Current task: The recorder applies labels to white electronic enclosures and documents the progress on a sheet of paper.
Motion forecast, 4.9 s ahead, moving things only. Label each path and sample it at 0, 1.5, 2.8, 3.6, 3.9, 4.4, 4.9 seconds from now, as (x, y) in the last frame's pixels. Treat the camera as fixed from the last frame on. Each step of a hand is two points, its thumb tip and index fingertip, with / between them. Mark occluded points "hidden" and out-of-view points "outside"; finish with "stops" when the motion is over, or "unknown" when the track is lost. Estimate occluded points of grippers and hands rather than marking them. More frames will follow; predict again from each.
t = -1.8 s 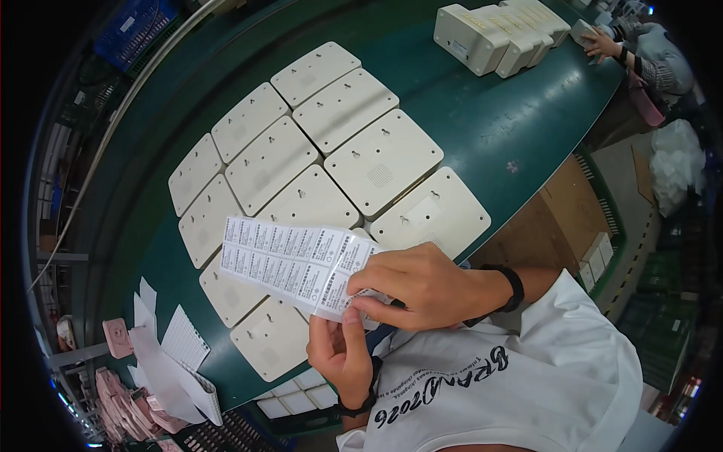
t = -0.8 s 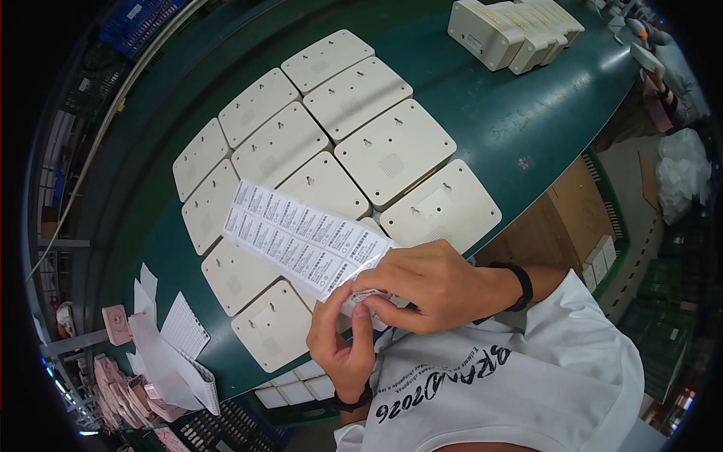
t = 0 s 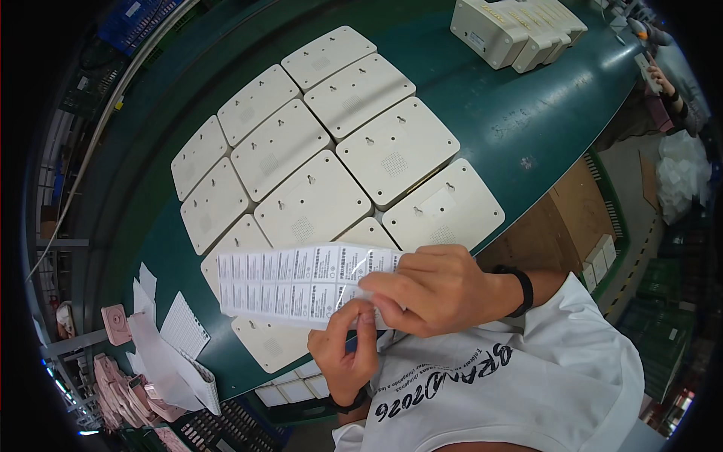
printed label sheet: (305, 282) (178, 312) (177, 329) stops
white electronic enclosure: (445, 210) (440, 217) (518, 183) (525, 148) stops
white electronic enclosure: (364, 240) (364, 240) (362, 270) (400, 289) (405, 283) (395, 278) (397, 276)
white electronic enclosure: (272, 338) (272, 338) (272, 338) (272, 338) (272, 338) (272, 338) (311, 335)
left hand: (363, 313)/(362, 305) (191, 332)/(166, 326) (379, 301)/(353, 264) (424, 346)/(399, 309) (411, 333)/(417, 316) (381, 328)/(369, 318) (325, 371)/(276, 337)
right hand: (388, 295)/(375, 284) (479, 220)/(478, 174) (553, 221)/(539, 200) (423, 241)/(420, 220) (428, 249)/(415, 233) (440, 269)/(431, 221) (445, 306)/(424, 239)

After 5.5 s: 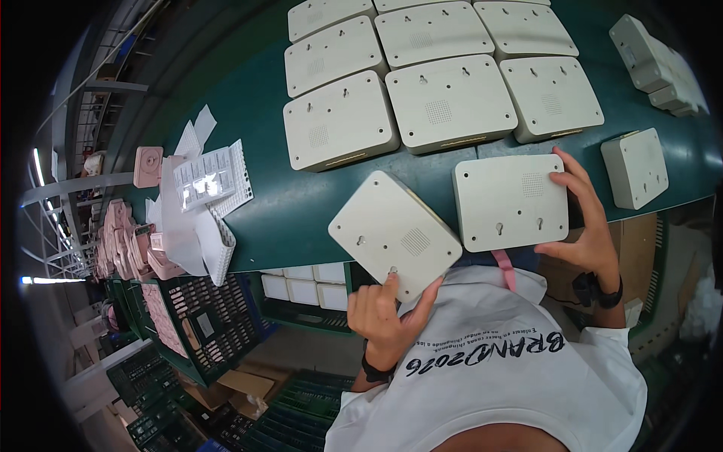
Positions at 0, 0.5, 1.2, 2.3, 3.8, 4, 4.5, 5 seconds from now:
white electronic enclosure: (511, 202) (504, 203) (489, 201) stops
white electronic enclosure: (394, 235) (390, 209) (374, 224) stops
white electronic enclosure: (338, 120) (338, 120) (337, 121) (301, 138) (298, 131) stops
white electronic enclosure: (551, 96) (551, 96) (541, 93) (574, 101) (618, 86) (622, 81) (604, 87) (587, 99)
left hand: (431, 283)/(390, 269) (372, 239)/(351, 218) (322, 172)/(310, 115) (284, 158)/(270, 138) (417, 168)/(419, 97) stops
right hand: (537, 252)/(552, 176) (530, 251)/(546, 179) (550, 142)/(543, 86) (577, 149)/(575, 92) (613, 108)/(625, 82) (606, 76)/(631, 74) (615, 97)/(620, 101) (603, 115)/(612, 94)

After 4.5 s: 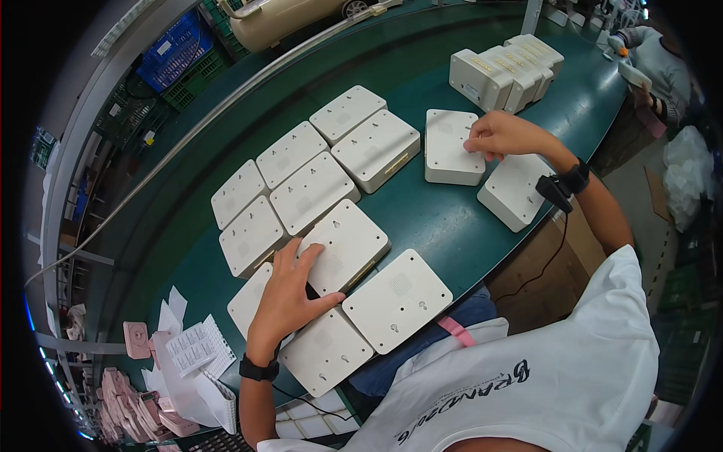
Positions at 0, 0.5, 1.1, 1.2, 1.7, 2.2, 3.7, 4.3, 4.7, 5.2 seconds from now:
white electronic enclosure: (250, 301) (250, 301) (250, 301) (250, 301) (276, 298) (282, 309) (282, 309) (282, 309) (272, 307) (291, 304)
white electronic enclosure: (454, 146) (440, 172) (418, 202) (418, 202) (417, 203) (428, 202) stops
left hand: (340, 299)/(320, 249) (338, 297)/(320, 248) (340, 298)/(311, 247) (338, 298)/(312, 250) (285, 308)/(261, 279) (332, 300)/(314, 252) (315, 259)/(308, 226) (310, 285)/(303, 248) (285, 329)/(257, 289) (257, 264)/(222, 234)
right hand: (469, 145)/(479, 140) (463, 170)/(464, 144) (450, 193)/(451, 173) (447, 187)/(447, 167) (445, 207)/(425, 170) (414, 235)/(387, 206) (355, 214)/(355, 190) (369, 210)/(364, 198) (350, 224)/(342, 216) (279, 218)/(270, 202)

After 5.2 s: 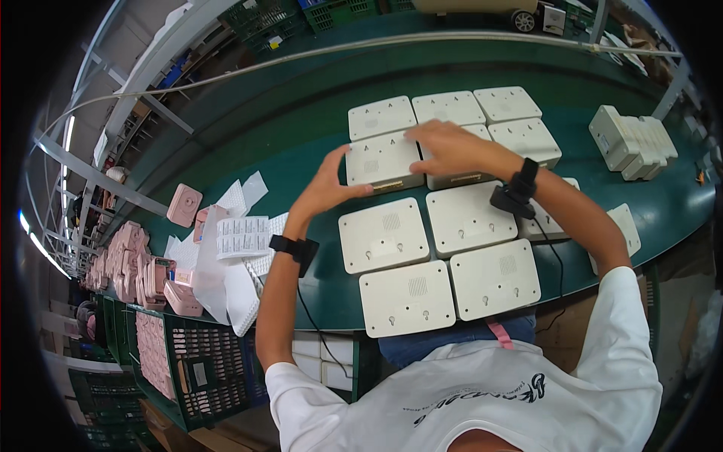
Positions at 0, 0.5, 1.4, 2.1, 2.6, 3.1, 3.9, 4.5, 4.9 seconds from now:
white electronic enclosure: (383, 162) (313, 184) (351, 174) stops
white electronic enclosure: (458, 156) (458, 158) (440, 158) (451, 160) (439, 168) stops
white electronic enclosure: (525, 141) (525, 141) (525, 141) (525, 141) (524, 146) (518, 151) (500, 168) stops
left hand: (368, 189)/(344, 145) (325, 211)/(294, 190) (414, 179)/(420, 145) (458, 165)/(449, 137) (494, 170)/(493, 141) (496, 145)/(494, 130) (457, 127)/(450, 105) (484, 132)/(474, 117) (483, 135)/(485, 120)
right hand: (417, 158)/(413, 140) (435, 157)/(427, 139) (464, 166)/(465, 145) (499, 157)/(495, 157) (544, 152)/(542, 132) (539, 172)/(541, 165) (513, 100)/(518, 86) (518, 126)/(528, 144) (505, 103)/(513, 95)

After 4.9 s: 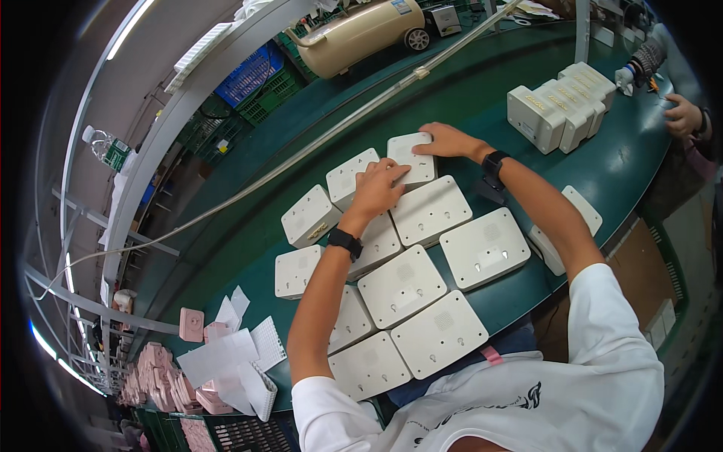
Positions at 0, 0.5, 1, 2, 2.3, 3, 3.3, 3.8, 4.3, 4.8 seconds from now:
white electronic enclosure: (297, 272) (297, 272) (297, 272) (297, 272) (297, 272) (297, 272) (297, 272) (297, 272) (306, 284) (304, 283)
white electronic enclosure: (310, 216) (310, 216) (310, 216) (308, 227) (305, 228) (298, 222) (297, 227) (300, 235) stops
white electronic enclosure: (351, 176) (356, 173) (362, 192) (362, 195) (361, 197) (349, 191) (350, 193) (355, 197) (352, 202) (352, 202)
left hand: (403, 189)/(401, 172) (352, 173)/(337, 168) (363, 198)/(347, 180) (300, 224)/(289, 218) (305, 225)/(291, 212) (288, 217)/(276, 220) (296, 226)/(278, 210) (302, 234)/(281, 224) (278, 276)/(274, 265) (284, 306)/(267, 288)
right hand: (414, 145)/(423, 130) (432, 171)/(459, 158) (434, 170)/(451, 147) (394, 177)/(395, 153) (373, 194)/(374, 167) (348, 187)/(363, 170) (345, 186)/(353, 165) (349, 197)/(370, 170) (458, 150)/(457, 136) (588, 241)/(592, 211)

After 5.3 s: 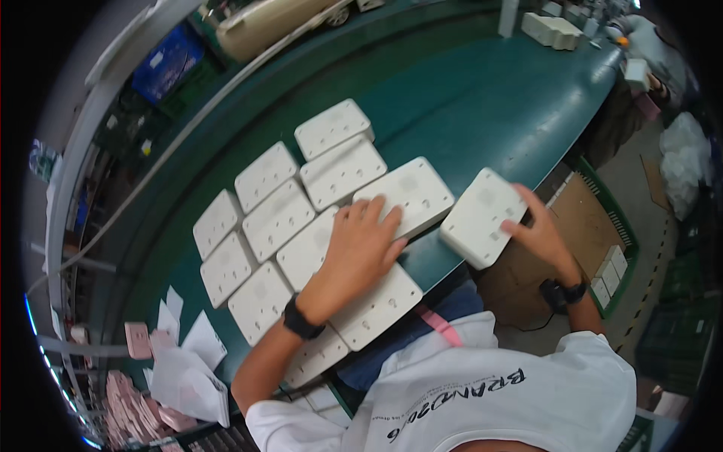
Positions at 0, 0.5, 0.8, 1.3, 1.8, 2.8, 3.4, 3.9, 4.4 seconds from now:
printed label sheet: (183, 375) (183, 375) (183, 375) (183, 375) (183, 375) (183, 375) (173, 357) (170, 371) (216, 358)
white electronic enclosure: (485, 217) (445, 240) (429, 250) (420, 249) (421, 239) (444, 223) (433, 240) (417, 252) (417, 252)
white electronic enclosure: (315, 355) (299, 345) (281, 351) (285, 350) (296, 344) (294, 350) stops
white electronic enclosure: (407, 199) (385, 197) stops
left hand: (401, 245)/(399, 214) (283, 355)/(253, 341) (267, 371)/(252, 364) (262, 366)/(258, 358) (338, 358)/(280, 363) (229, 379)/(213, 376) (223, 365)/(208, 356) (187, 362)/(185, 358) (231, 383)/(228, 371)
right hand: (505, 225)/(512, 187) (452, 261)/(477, 215) (443, 288)/(455, 229) (439, 286)/(450, 225) (453, 211)/(453, 174) (458, 169)/(445, 169) (450, 188)/(441, 190) (551, 207)/(558, 28) unknown

